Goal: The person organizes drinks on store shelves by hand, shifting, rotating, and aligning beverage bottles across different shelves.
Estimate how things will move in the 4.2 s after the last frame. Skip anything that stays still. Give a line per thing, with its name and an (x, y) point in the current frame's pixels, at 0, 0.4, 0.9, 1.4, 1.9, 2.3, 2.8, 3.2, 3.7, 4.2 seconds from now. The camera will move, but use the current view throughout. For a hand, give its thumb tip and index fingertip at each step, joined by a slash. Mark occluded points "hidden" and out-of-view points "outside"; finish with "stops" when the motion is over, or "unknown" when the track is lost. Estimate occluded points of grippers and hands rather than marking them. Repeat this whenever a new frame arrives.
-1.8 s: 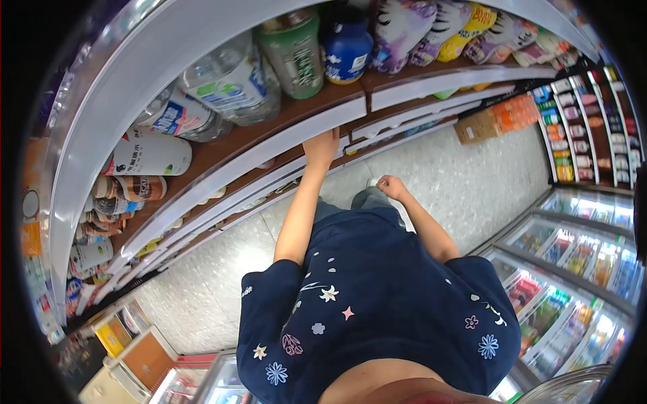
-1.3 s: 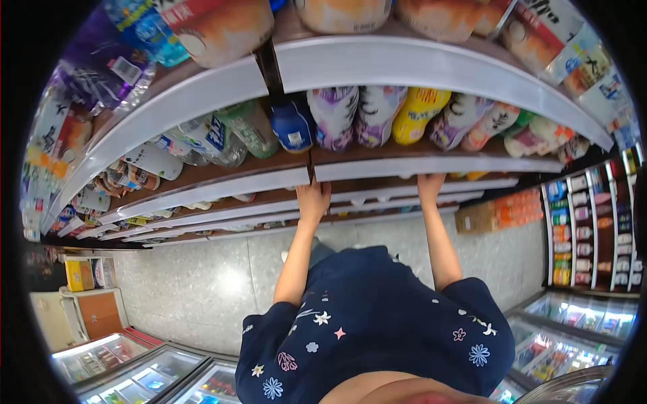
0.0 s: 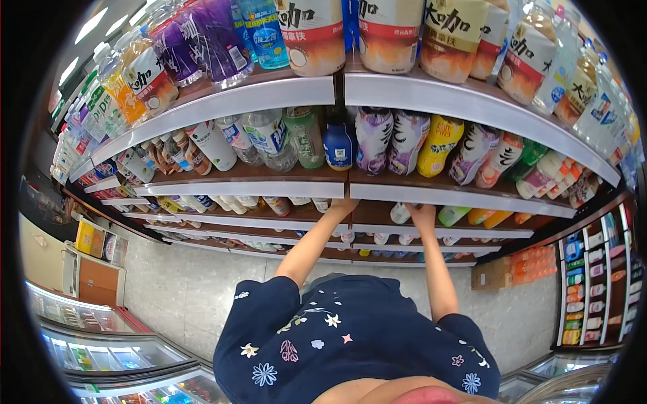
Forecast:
red-capped drink bottle: hidden (343, 204) (366, 215) (369, 217) (349, 208) (355, 211) (394, 210) stops
white bottle with green cap: (402, 212) (405, 211) (399, 210) (385, 211) hidden hidden hidden (369, 204) stops
light green drink bottle: (453, 214) (453, 214) (453, 214) (453, 214) (453, 214) (453, 214) (453, 214) (453, 214) (443, 215) (432, 213)
left hand: (360, 192)/(358, 183) (354, 204)/(344, 192) (369, 222)/(367, 206) (367, 222)/(374, 209) (349, 208)/(354, 195) (355, 211)/(358, 200) (397, 202)/(396, 196) (404, 202)/(403, 193) (405, 211)/(398, 200) (434, 213)/(422, 199)
right hand: (404, 200)/(413, 195) (404, 204)/(415, 195) (396, 208)/(407, 197) (379, 205)/(390, 190) (358, 200)/(365, 187) (382, 223)/(384, 220) (434, 237)/(433, 235) (462, 214)/(478, 209) (444, 214)/(456, 201) (483, 207)/(495, 202)

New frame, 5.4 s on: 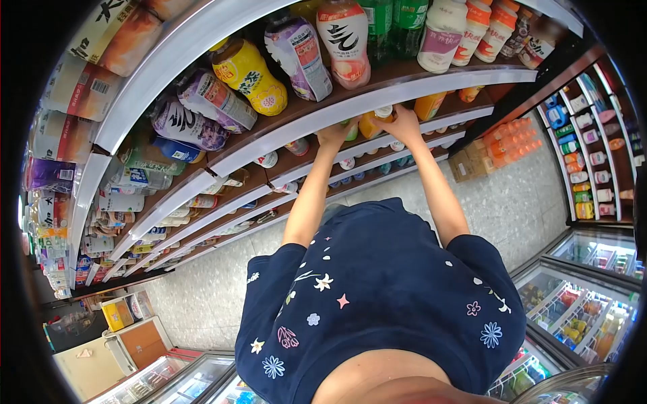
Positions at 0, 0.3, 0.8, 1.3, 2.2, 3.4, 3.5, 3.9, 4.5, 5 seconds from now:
light green drink bottle: (349, 130) (351, 128) (355, 125) (367, 118) (385, 106) (385, 106) (385, 106) hidden hidden hidden
orange juice bottle with white cap: (375, 120) (377, 121) (382, 120) (397, 117) (421, 102) (421, 102) (421, 102) hidden hidden hidden
left hand: (362, 119)/(344, 104) (355, 126)/(338, 108) (366, 122)/(342, 107) (367, 119)/(359, 110) (321, 169)/(319, 171) (225, 247)/(227, 247) (222, 249)/(224, 249) (175, 244)/(177, 245) (157, 223)/(157, 221) (156, 233)/(151, 225)
right hand: (373, 121)/(385, 105) (371, 118)/(386, 105) (376, 122)/(391, 108) (394, 110)/(409, 102) (358, 159)/(360, 155) (217, 253)/(215, 245) (201, 244)/(198, 235) (157, 232)/(160, 224) (156, 230)/(157, 224) (165, 224)/(169, 216)

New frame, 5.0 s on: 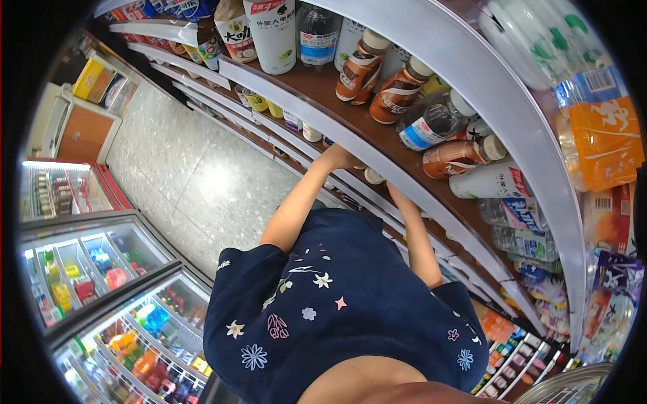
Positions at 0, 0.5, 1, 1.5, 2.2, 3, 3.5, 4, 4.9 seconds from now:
cream bottle with white cap: hidden (350, 185) (322, 187) (354, 174) (363, 165) hidden hidden hidden hidden
cream bottle with white cap: (374, 176) (360, 163) (332, 150) (333, 148) (333, 150) (334, 151) (331, 150) (323, 147) hidden
blue Luckin coffee bottle: (332, 137) (332, 137) (332, 137) (332, 137) (330, 141) (328, 146) (307, 146) (294, 147) (313, 156)
left hand: (365, 166)/(371, 150) (347, 196)/(362, 180) (322, 199)/(333, 182) (356, 184)/(361, 159) (346, 147)/(351, 134) (321, 150)/(329, 132) (306, 155)/(301, 133) (278, 113)/(287, 123) (309, 122)/(320, 130)
right hand: (383, 175)/(388, 168) (380, 158)/(386, 155) (344, 142)/(355, 140) (352, 188)/(369, 159) (393, 168)/(396, 162) (344, 153)/(356, 148) (340, 157)/(359, 152) (336, 138)/(352, 133) (337, 145)/(343, 140)

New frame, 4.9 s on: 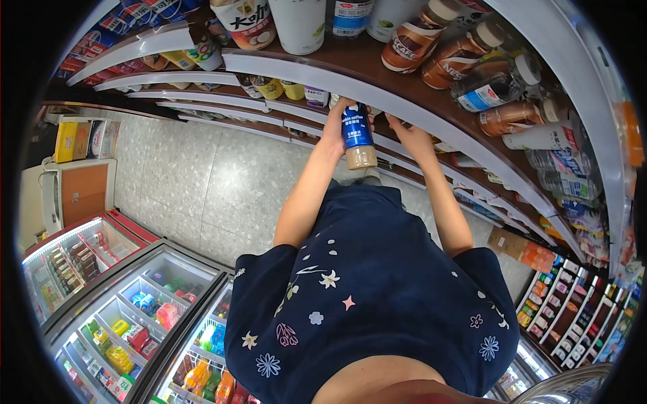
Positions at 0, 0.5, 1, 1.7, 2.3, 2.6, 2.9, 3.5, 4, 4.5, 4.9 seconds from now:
blue Luckin coffee bottle: (357, 132) (378, 138) (380, 151) (389, 171) (383, 168) (380, 164) (379, 162) (373, 158) (376, 156) (385, 133) (390, 117)
left hand: (353, 98)/(365, 105) (364, 103)/(381, 108) (376, 105)/(402, 127) (392, 131)/(412, 168) (383, 125)/(403, 164) (376, 118)/(401, 159) (372, 116)/(402, 157) (364, 112)/(396, 152) (402, 143)/(393, 137) (374, 140)/(370, 124) (337, 122)/(334, 117)
right hand: (387, 116)/(389, 110) (400, 129)/(398, 124) (404, 131)/(398, 124) (407, 134)/(400, 127) (407, 135)/(400, 129) (406, 134)/(401, 127) (405, 134)/(400, 127) (402, 134)/(396, 126) (400, 133)/(399, 124) (389, 139)/(394, 122) (395, 120)/(404, 107)

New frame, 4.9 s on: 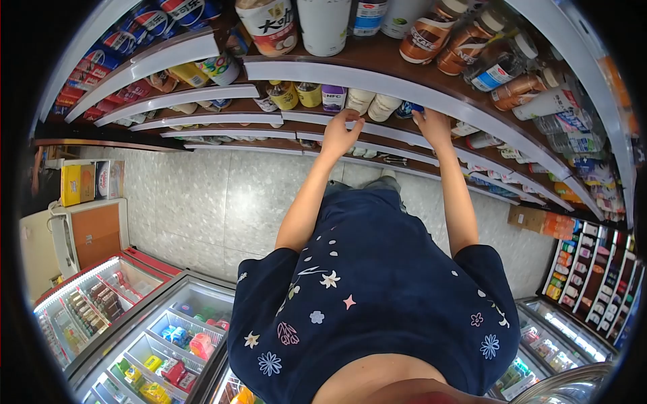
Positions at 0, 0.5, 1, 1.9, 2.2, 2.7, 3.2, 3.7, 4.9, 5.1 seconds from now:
cream bottle with white cap: (382, 107) (381, 107) (400, 114) (377, 104) (361, 102) stops
cream bottle with white cap: (358, 101) (358, 101) (362, 100) (367, 114) (377, 118) (380, 113) (383, 110) stops
left hand: (363, 120)/(358, 116) (352, 115)/(347, 109) (374, 101)/(360, 87) (392, 120)/(373, 102) (401, 123)/(383, 105) (412, 107)/(409, 99) (402, 107)/(397, 103) (561, 258)/(571, 179) (557, 341)/(617, 266) (390, 193)/(406, 121)
right hand: (414, 111)/(420, 97) (382, 98)/(395, 85) (411, 117)/(425, 108) (383, 89)/(383, 82) (384, 88)/(384, 83) (438, 125)/(438, 124) (420, 140)/(418, 137) (397, 169)/(393, 167) (382, 167)/(376, 162) (347, 166)/(345, 161)

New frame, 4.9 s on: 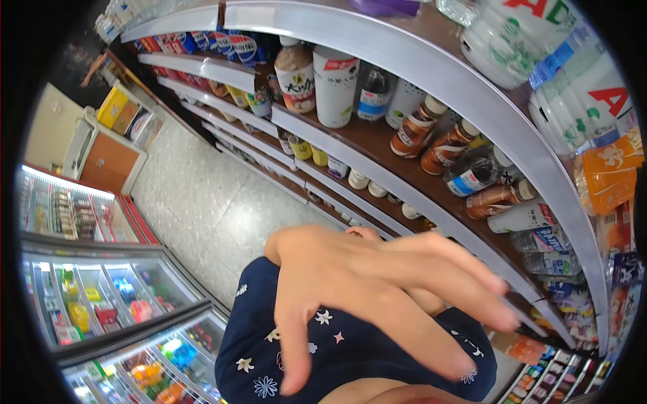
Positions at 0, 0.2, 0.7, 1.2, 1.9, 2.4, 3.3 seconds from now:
left hand: (322, 395)/(438, 371) (289, 237)/(321, 193) (272, 153)/(277, 143) (298, 155)/(292, 136) (299, 155)/(292, 128) (300, 163)/(292, 135) (365, 255)/(364, 243)
right hand: (348, 238)/(347, 232) (320, 225)/(321, 220) (273, 220)/(277, 216) (274, 225)/(278, 220) (271, 218)/(275, 214) (269, 236)/(273, 232) (348, 292)/(350, 284)

